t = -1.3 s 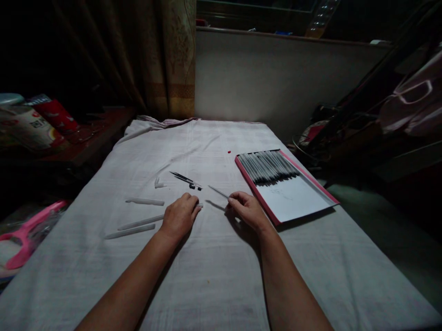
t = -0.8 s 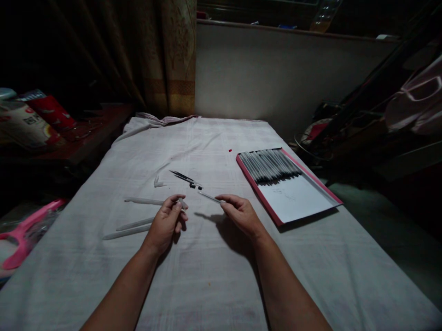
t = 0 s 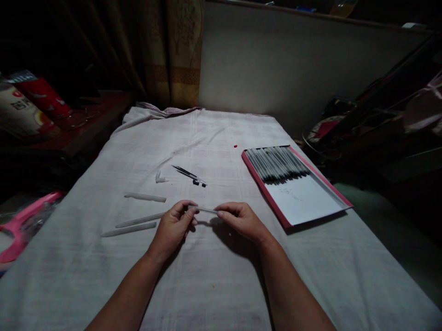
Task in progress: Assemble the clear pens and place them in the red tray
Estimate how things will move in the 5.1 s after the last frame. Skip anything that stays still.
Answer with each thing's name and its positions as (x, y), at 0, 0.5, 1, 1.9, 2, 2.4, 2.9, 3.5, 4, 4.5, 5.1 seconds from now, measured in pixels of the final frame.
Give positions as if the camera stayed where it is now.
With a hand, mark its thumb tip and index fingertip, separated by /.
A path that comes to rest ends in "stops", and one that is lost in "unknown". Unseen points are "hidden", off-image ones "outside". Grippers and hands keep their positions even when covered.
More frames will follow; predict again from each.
clear pen: (209, 211) (209, 215) (207, 213) (282, 157) (283, 157) hidden hidden hidden hidden hidden hidden
clear pen cap: (194, 208) (194, 214) (192, 209) (277, 148) (278, 150) hidden hidden hidden hidden hidden hidden
clear pen barrel: (130, 230) (130, 230) (130, 230) (130, 230) (130, 230) (130, 230) (130, 230) (130, 224) (130, 223) (137, 221) (143, 226)
clear pen barrel: (145, 197) (145, 197) (145, 197) (145, 197) (145, 197) (145, 197) (147, 195) (152, 187) stops
black ink refill: hidden hidden hidden hidden hidden hidden hidden (193, 176) (205, 185) (197, 209) (193, 214)
left hand: (199, 208)/(196, 207) (202, 214)/(198, 215) (201, 210)/(196, 210) (193, 204)/(192, 203) (193, 204)/(192, 204) (191, 206)/(190, 205) (142, 213)/(143, 202) (152, 219)/(149, 206) (148, 220)/(149, 215) (157, 219)/(162, 209) (165, 223)/(169, 215)
right hand: (216, 214)/(212, 216) (215, 218)/(210, 220) (214, 216)/(210, 221) (283, 160)/(284, 158) (282, 156)/(281, 154) (214, 185)/(211, 181) (206, 183)/(205, 182) (208, 185)/(209, 184) (224, 188)/(225, 184) (220, 205)/(222, 196) (211, 208)/(213, 201)

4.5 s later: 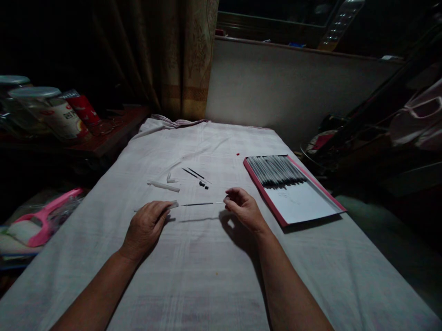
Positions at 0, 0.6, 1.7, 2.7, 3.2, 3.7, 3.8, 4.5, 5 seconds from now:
clear pen barrel: (155, 210) (159, 215) (184, 202) stops
small black end plug: (207, 188) (207, 188) (210, 200) (208, 204) stops
left hand: (170, 212)/(173, 204) (175, 216)/(179, 209) (194, 207)/(197, 200) (195, 209)/(199, 203) stops
right hand: (224, 201)/(226, 194) (216, 204)/(218, 198) (212, 202)/(209, 199) (210, 205)/(207, 204) (209, 205)/(205, 205) (208, 209)/(204, 205) stops

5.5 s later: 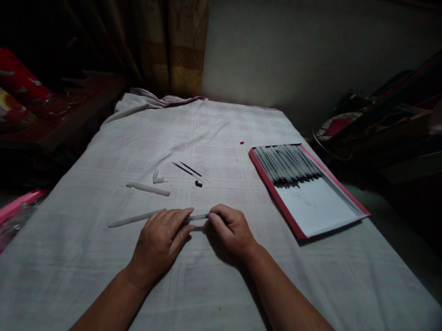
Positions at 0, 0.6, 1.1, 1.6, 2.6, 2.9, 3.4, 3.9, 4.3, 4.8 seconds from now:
clear pen barrel: (183, 219) (189, 218) (203, 206) (211, 202) (201, 213) (200, 217) (200, 217) (291, 155) (294, 158) hidden
clear pen cap: (159, 180) (159, 180) (157, 179) (180, 204) (178, 215) (180, 218) (179, 218) (279, 142) (287, 148) hidden
left hand: (190, 226)/(192, 212) (188, 223)/(187, 220) (160, 182)/(159, 179) (182, 208)/(181, 205) (181, 218)/(182, 214) (185, 221)/(183, 218) (189, 220)/(184, 218) (181, 207)/(179, 200) (180, 207)/(180, 201) (179, 210)/(179, 208)
right hand: (210, 215)/(209, 223) (205, 221)/(202, 216) (212, 210)/(207, 209) (220, 204)/(214, 203) (217, 213)/(212, 214) (214, 218)/(207, 218) (211, 219)/(204, 224) (297, 159)/(293, 160) (291, 162)/(290, 162) (225, 180)/(220, 180)

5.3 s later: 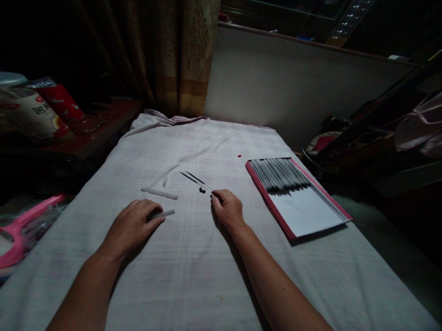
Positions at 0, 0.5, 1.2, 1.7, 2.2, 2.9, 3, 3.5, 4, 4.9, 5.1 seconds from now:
clear pen barrel: (153, 216) (181, 217) (165, 207) (167, 208) (173, 211) (174, 212) (175, 213) (181, 216) stops
black ink refill: (200, 181) (205, 177) (213, 197) (211, 198) (190, 209) hidden hidden hidden hidden hidden hidden
small black end plug: (203, 191) (203, 191) (203, 191) (203, 191) (203, 191) (211, 208) (212, 208) (207, 212) stops
left hand: (163, 216)/(160, 213) (189, 218)/(192, 215) (176, 209)/(180, 202) (178, 210)/(181, 204) (184, 214)/(188, 208) (185, 214)/(188, 208) (186, 215)/(189, 209) (191, 219)/(195, 212) stops
right hand: (214, 196)/(210, 194) (218, 187)/(216, 187) (230, 188)/(233, 192) (230, 189)/(233, 191) (202, 206)/(196, 202) (212, 206)/(209, 201) (212, 209)/(208, 204) (206, 211)/(207, 211) (203, 218)/(204, 214) (206, 215)/(205, 221) (208, 218)/(204, 216)

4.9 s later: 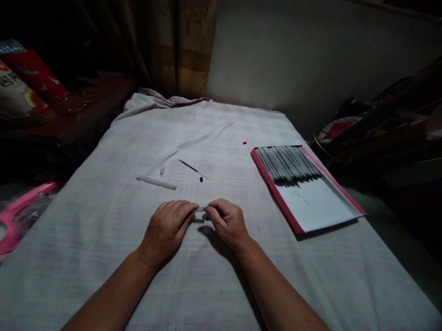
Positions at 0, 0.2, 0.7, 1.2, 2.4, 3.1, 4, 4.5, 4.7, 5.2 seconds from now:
clear pen barrel: (181, 211) (181, 210) (181, 210) (183, 212) (180, 210) (211, 200) (213, 198) (213, 197) (211, 198) (209, 198)
clear pen cap: (162, 170) (162, 170) (162, 170) (162, 170) (162, 170) (159, 166) (186, 204) (187, 203) (184, 205) (182, 203)
left hand: (193, 214)/(198, 208) (191, 213)/(196, 207) (192, 214)/(198, 208) (193, 214)/(198, 208) (193, 214)/(197, 207) (166, 168)/(158, 171) (186, 206)/(188, 202) (187, 206)/(190, 201) (184, 206)/(188, 202) (185, 205)/(186, 201)
right hand: (207, 208)/(205, 214) (209, 211)/(205, 208) (206, 212)/(203, 209) (208, 210)/(206, 214) (205, 212)/(202, 210) (227, 192)/(226, 193) (233, 193)/(232, 192) (233, 193)/(232, 191) (232, 195)/(229, 192) (230, 196)/(228, 194)

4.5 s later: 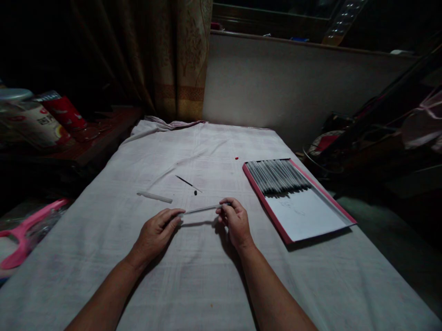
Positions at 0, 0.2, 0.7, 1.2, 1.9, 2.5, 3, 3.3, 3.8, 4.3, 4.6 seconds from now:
clear pen barrel: (204, 209) (203, 210) (201, 210) (200, 209) (212, 204) (197, 211) (197, 208) (196, 213) (195, 219) (217, 193) (276, 170)
clear pen cap: (180, 215) (178, 217) (176, 215) (177, 213) (173, 212) (160, 205) (168, 208) (173, 213) (175, 218) (201, 187) (265, 159)
left hand: (180, 218)/(184, 214) (178, 218)/(182, 215) (178, 217)/(181, 213) (179, 218)/(180, 212) (178, 216)/(180, 211) (163, 202)/(158, 204) (170, 208)/(166, 207) (180, 213)/(177, 212) (182, 217)/(178, 218) (177, 207)/(174, 199) (176, 209)/(177, 203)
right hand: (222, 205)/(222, 203) (221, 206)/(220, 204) (220, 208)/(219, 206) (220, 208)/(218, 206) (228, 203)/(227, 202) (215, 210)/(211, 208) (216, 210)/(212, 207) (210, 215)/(206, 212) (206, 221)/(201, 224) (230, 199)/(225, 199) (280, 175)/(278, 174)

